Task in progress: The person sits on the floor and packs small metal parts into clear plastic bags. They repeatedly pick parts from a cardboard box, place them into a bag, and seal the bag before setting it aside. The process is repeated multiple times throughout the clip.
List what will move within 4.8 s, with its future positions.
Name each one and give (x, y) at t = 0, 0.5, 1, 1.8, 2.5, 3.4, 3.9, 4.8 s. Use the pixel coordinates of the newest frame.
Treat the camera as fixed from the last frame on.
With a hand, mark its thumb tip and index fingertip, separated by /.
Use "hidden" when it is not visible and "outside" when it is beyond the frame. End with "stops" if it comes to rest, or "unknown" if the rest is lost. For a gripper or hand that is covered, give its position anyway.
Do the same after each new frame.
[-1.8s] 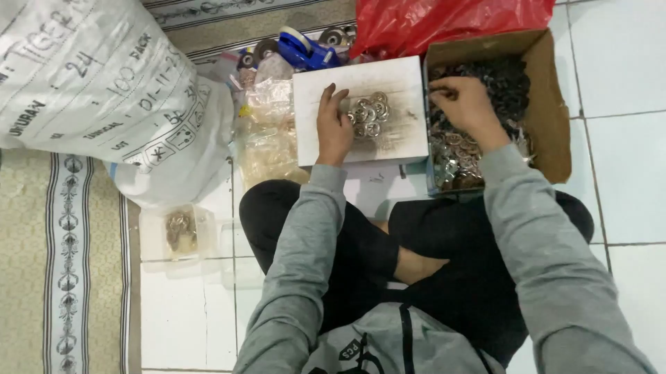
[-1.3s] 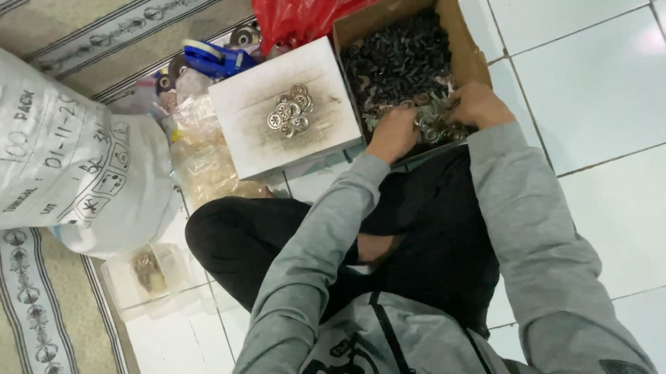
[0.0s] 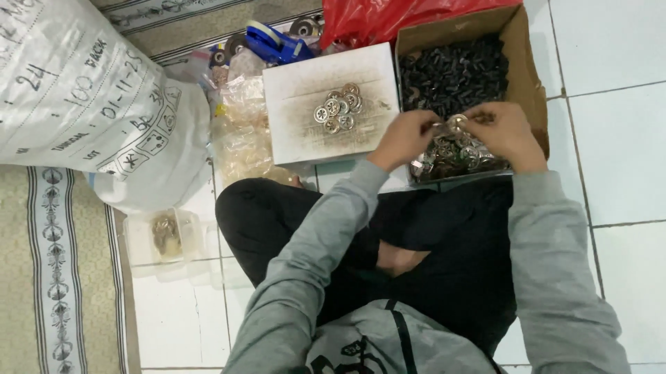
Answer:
clear plastic bag: hidden hidden hidden hidden hidden (240, 155) (283, 135) (354, 200)
round silver metal part: (457, 125) (354, 93) hidden hidden hidden hidden hidden hidden
left hand: (435, 129)/(441, 122) (332, 95)/(333, 86) (341, 99)/(331, 81) (344, 103)/(326, 82) (263, 174)/(242, 147) (233, 157)/(233, 147) (205, 111)/(201, 98) (358, 205)/(354, 200)
right hand: (463, 124)/(465, 118) (355, 101)/(359, 97) (348, 114)/(344, 86) (348, 120)/(352, 91) (340, 133)/(357, 98) (336, 134)/(355, 97) (349, 126)/(330, 120) (365, 207)/(362, 205)

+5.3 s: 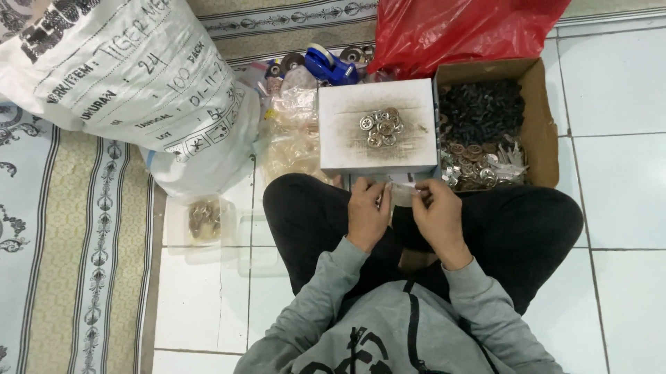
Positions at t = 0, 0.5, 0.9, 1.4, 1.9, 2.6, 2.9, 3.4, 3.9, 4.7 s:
clear plastic bag: (402, 193) (392, 199) (397, 195) (390, 186) (406, 208) (406, 187) (399, 197) (397, 208) (401, 187) (391, 167)
left hand: (387, 185)/(387, 187) (390, 196)/(391, 200) (396, 206)/(388, 203) (383, 202)/(381, 197) (395, 202)/(397, 202) (386, 205)/(381, 193) (390, 201)/(391, 193) (391, 202)/(397, 190) (390, 189)/(390, 179) (379, 165)/(380, 161)
right hand: (417, 194)/(417, 187) (410, 196)/(406, 190) (401, 208)/(403, 181) (417, 198)/(415, 192) (414, 205)/(408, 188) (422, 193)/(429, 183) (416, 206)/(412, 200) (411, 202)/(412, 182) (404, 197)/(414, 176) (404, 169)/(402, 158)

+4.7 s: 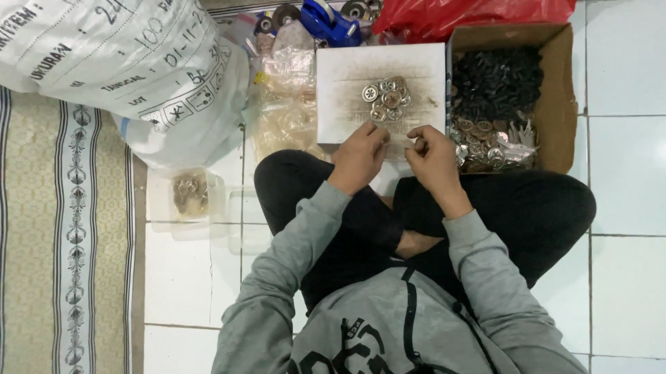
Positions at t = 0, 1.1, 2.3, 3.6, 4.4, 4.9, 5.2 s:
clear plastic bag: (396, 149) (357, 84) (365, 85) (357, 93) (353, 95) (354, 96) (344, 85)
bunch of round metal parts: (386, 99) (383, 99) (371, 102) (356, 107) (343, 120) stops
left hand: (383, 146)/(385, 142) (343, 81)/(345, 74) (340, 81)/(344, 74) (340, 81)/(344, 77) (338, 79)/(345, 76) (341, 75)/(345, 72) (328, 71)/(334, 67)
right hand: (410, 150)/(409, 138) (390, 99)/(398, 81) (396, 66)/(393, 59) (354, 88)/(363, 73) (350, 88)/(352, 80) (353, 91)/(346, 73) (358, 98)/(359, 87)

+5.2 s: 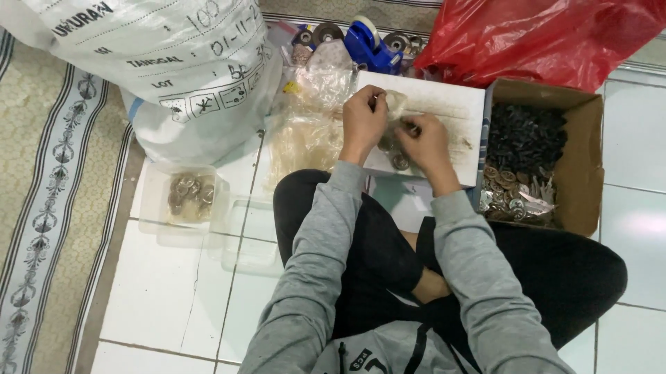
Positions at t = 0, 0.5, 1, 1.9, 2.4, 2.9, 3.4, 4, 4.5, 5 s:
clear plastic bag: (392, 114) (398, 118) (400, 120) (401, 120) (403, 126) (402, 123) (401, 125) (401, 125) (399, 125) (403, 136)
bunch of round metal parts: (395, 149) hidden hidden hidden hidden hidden hidden hidden hidden (409, 142)
left hand: (380, 97)/(385, 94) (385, 101)/(389, 100) (388, 105)/(392, 104) (387, 106)/(391, 104) (390, 111)/(392, 110) (390, 106)/(393, 106) (390, 109)/(392, 108) (389, 108)/(392, 108) (389, 109)/(391, 108) (397, 128)/(393, 125)
right hand: (399, 129)/(402, 119) (414, 144)/(427, 127) (413, 157)/(424, 143) (406, 158)/(413, 133) (419, 133)/(430, 124) (446, 132)/(453, 120) (436, 138)/(443, 127) (434, 140)/(445, 132) (408, 110)/(412, 105) (411, 123)/(408, 116)

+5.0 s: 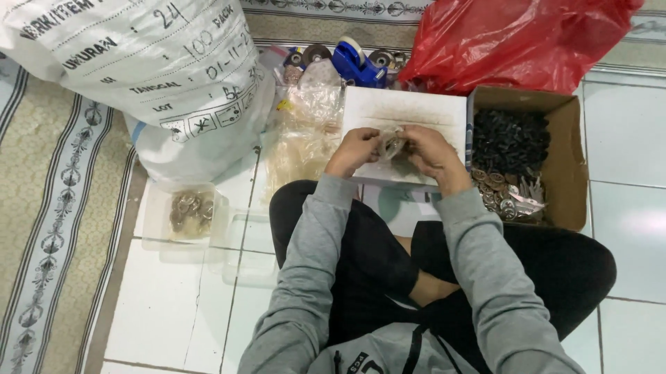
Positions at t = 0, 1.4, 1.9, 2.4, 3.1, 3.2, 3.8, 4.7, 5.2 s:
clear plastic bag: (389, 144) (427, 117) (406, 136) (415, 137) (398, 138) (399, 138) (399, 146) (401, 145) (398, 150)
bunch of round metal parts: (391, 149) hidden (403, 124) (407, 123) (396, 128) (397, 129) (398, 138) (401, 137) (397, 143)
left hand: (383, 138)/(380, 135) (411, 98)/(411, 95) (401, 132)/(393, 112) (395, 142)/(401, 112) (384, 156)/(383, 153) (391, 162)/(388, 155) (395, 148)/(385, 127) (392, 166)/(390, 163) (394, 182)/(390, 182)
right hand: (396, 132)/(393, 126) (436, 108)/(438, 97) (419, 157)/(421, 150) (434, 168)/(439, 145) (414, 168)/(418, 168) (412, 169)/(417, 159) (415, 172)/(414, 165) (417, 175)/(420, 174) (419, 174)/(422, 172)

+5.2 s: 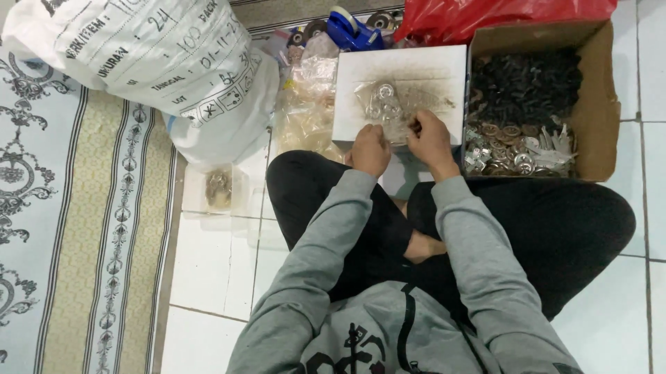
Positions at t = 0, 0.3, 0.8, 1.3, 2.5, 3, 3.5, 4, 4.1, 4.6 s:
clear plastic bag: (385, 109) (389, 120) (402, 107) (402, 108) (388, 101) (397, 97) (399, 94) (400, 94) (401, 93) (395, 92)
bunch of round metal parts: (383, 102) (387, 112) (402, 95) (402, 92) (390, 88) (402, 84) (400, 83) (404, 79) (405, 78) (396, 83)
left hand: (385, 142)/(381, 142) (374, 116)/(372, 120) (395, 81)/(389, 70) (401, 95)/(403, 68) (384, 106)/(361, 104) (407, 70)/(391, 61) (408, 57)/(388, 29) (412, 93)/(416, 62) (412, 93)/(416, 62) (387, 141)/(397, 124)
right hand: (409, 131)/(411, 128) (412, 138)/(415, 134) (422, 124)/(417, 109) (426, 123)/(410, 113) (404, 138)/(389, 124) (411, 131)/(394, 115) (415, 131)/(399, 110) (414, 133)/(398, 109) (415, 131)/(399, 108) (417, 128)/(404, 116)

